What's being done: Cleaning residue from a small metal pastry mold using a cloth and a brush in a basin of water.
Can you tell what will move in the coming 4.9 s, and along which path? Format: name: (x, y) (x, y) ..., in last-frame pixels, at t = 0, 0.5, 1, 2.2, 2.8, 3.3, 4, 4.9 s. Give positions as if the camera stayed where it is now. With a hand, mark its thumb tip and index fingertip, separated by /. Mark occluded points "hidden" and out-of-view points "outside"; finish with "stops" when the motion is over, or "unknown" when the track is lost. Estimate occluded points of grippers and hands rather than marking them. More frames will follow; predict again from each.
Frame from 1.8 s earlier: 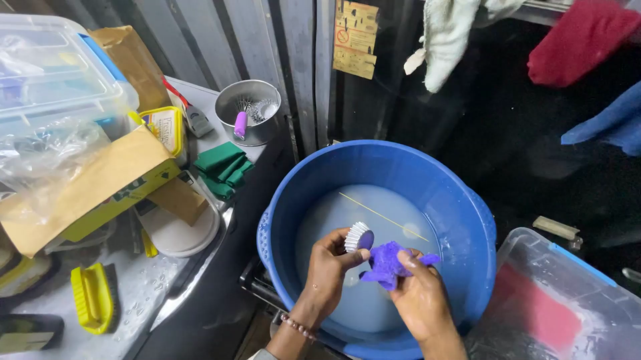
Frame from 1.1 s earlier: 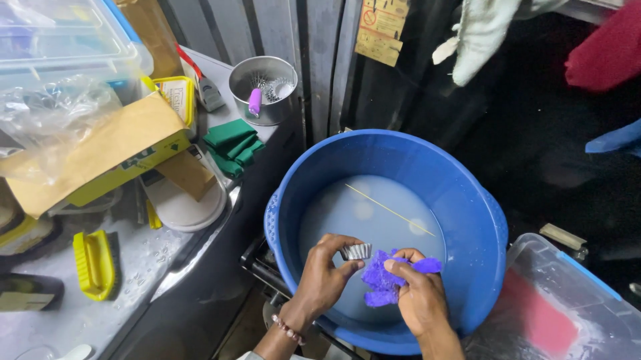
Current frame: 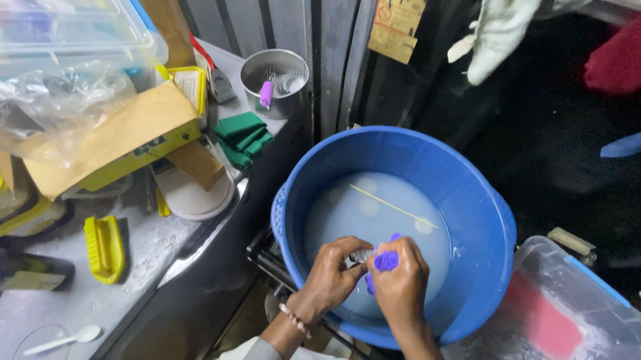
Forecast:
purple scrubbing cloth: (385, 262) (383, 268) (383, 262) (378, 265) (383, 271) (391, 261) (382, 270) (384, 275)
right hand: (377, 254)/(383, 253) (381, 248)/(377, 246) (379, 248)/(379, 247) (378, 260)/(376, 255) (382, 253)/(385, 252) (389, 243)/(390, 245) (382, 257)/(384, 256) (380, 257)/(382, 255)

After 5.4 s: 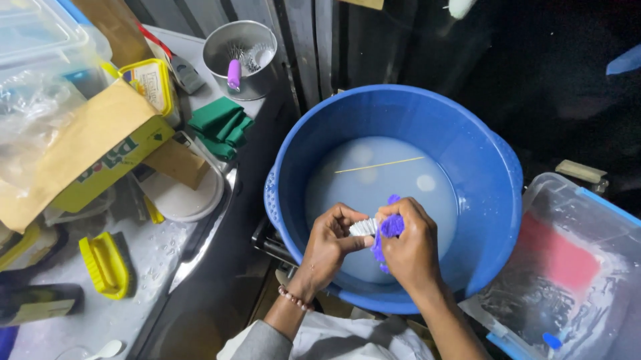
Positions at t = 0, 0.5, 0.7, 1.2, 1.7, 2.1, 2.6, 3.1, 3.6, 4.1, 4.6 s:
purple scrubbing cloth: (388, 231) (398, 243) (391, 246) (385, 244) (397, 227) (392, 249) (385, 245) (385, 249) (400, 244) (392, 253) (392, 233)
left hand: (376, 241)/(363, 225) (374, 240)/(365, 212) (377, 235)/(371, 217) (375, 239)/(365, 221) (384, 245)/(375, 226) (375, 238)/(376, 216) (374, 243)/(371, 217) (375, 247)/(373, 224) (367, 233)/(373, 215) (384, 232)/(386, 227) (374, 224)/(375, 223)
right hand: (382, 224)/(386, 219) (391, 215)/(393, 212) (386, 220)/(384, 222) (382, 234)/(382, 232) (391, 212)/(396, 211) (386, 222)/(388, 220) (381, 226)/(381, 222) (384, 229)/(386, 226) (398, 220)/(402, 218) (388, 229)/(394, 226) (383, 229)/(377, 226)

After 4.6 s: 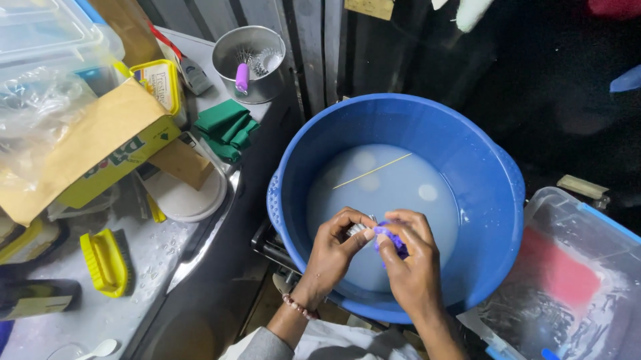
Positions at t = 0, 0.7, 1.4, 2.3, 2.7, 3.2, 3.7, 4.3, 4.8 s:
small fluted metal pastry mold: (359, 230) (367, 225) (367, 230) (374, 231) (371, 229) (372, 231) (372, 238) (364, 224) (362, 222)
purple scrubbing cloth: (392, 240) (398, 246) (394, 244) (404, 237) (400, 250) (400, 252) (402, 259) (411, 249) (406, 252)
left hand: (374, 230)/(375, 229) (370, 231)/(371, 220) (372, 233)/(375, 226) (377, 236)/(378, 229) (376, 230)/(377, 227) (378, 231)/(378, 230) (379, 237)/(383, 233) (373, 235)/(368, 219) (370, 228)/(367, 207)
right hand: (383, 235)/(377, 232) (388, 226)/(395, 221) (386, 231)/(382, 235) (393, 212)/(396, 212) (387, 230)/(385, 229) (383, 228)/(387, 232) (385, 233)/(389, 237) (397, 237)/(395, 224) (405, 227)/(395, 227)

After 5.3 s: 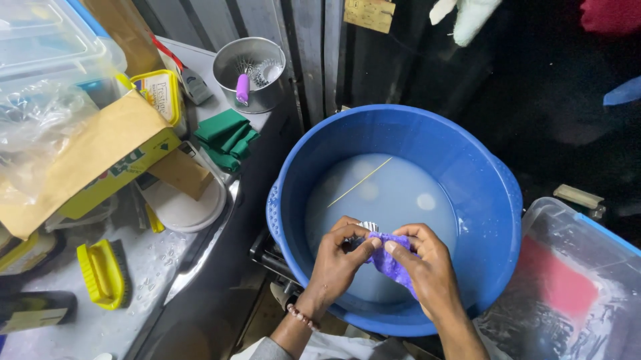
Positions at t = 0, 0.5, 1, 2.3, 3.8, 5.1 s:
purple scrubbing cloth: (390, 256) (387, 245) (393, 254) (380, 271) (390, 256) (395, 259)
left hand: (379, 239)/(376, 244) (383, 246)/(379, 240) (386, 256)/(384, 246) (374, 244)/(370, 232) (374, 245)/(371, 229) (373, 248)/(374, 235)
right hand: (389, 243)/(393, 238) (391, 239)/(396, 248) (399, 234)/(408, 233) (384, 237)/(383, 237) (383, 244)/(378, 234) (386, 241)/(385, 244)

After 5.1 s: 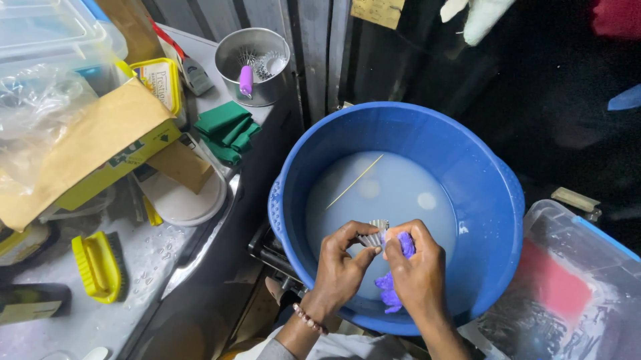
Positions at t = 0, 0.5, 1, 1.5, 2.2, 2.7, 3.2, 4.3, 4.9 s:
small fluted metal pastry mold: (374, 234) (377, 240) (382, 242) (374, 239) (375, 245) (372, 235) (371, 241) (376, 246) (379, 247)
purple scrubbing cloth: (399, 258) (403, 260) (406, 265) (404, 263) (403, 252) (408, 274) (403, 254) (406, 254) (413, 257)
left hand: (377, 247)/(378, 234) (381, 252)/(381, 240) (376, 257)/(385, 244) (384, 249)/(373, 240) (386, 255)/(376, 245) (383, 248)/(379, 226) (383, 255)/(376, 236) (385, 262)/(384, 242) (376, 249)/(382, 229)
right hand: (390, 239)/(390, 243) (395, 241)/(394, 246) (397, 242)/(400, 247) (393, 244)/(394, 248) (397, 236)/(399, 240) (395, 236)/(394, 236) (393, 237)/(398, 239) (399, 239)/(403, 242) (402, 239)/(398, 234)

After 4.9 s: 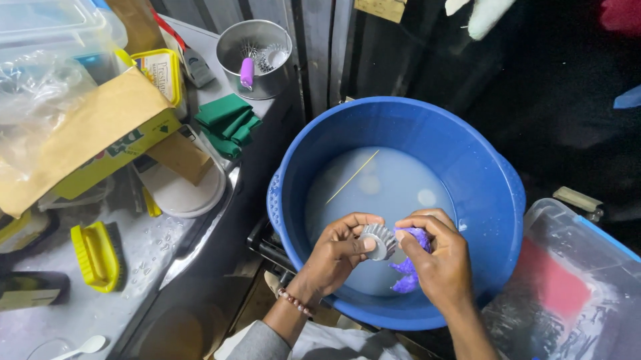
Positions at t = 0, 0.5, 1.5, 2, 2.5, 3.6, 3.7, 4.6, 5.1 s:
small fluted metal pastry mold: (378, 242) (369, 243) (362, 239) (362, 241) (358, 238) stops
purple scrubbing cloth: (412, 252) (403, 249) (394, 250) (399, 248) (390, 249) (380, 255) (383, 249) (381, 251) (379, 254)
left hand: (375, 244)/(381, 224) (369, 234)/(380, 220) (357, 236)/(368, 218) (358, 239)/(368, 221) (354, 240)/(367, 216) (353, 239)/(362, 214) stops
right hand: (401, 234)/(397, 229) (399, 241)/(380, 235) (395, 240)/(381, 240) (397, 239)/(384, 238) (377, 241)/(375, 234) (380, 242)/(367, 239) (380, 236)/(371, 234) (384, 242)/(372, 241) (382, 243)/(369, 241)

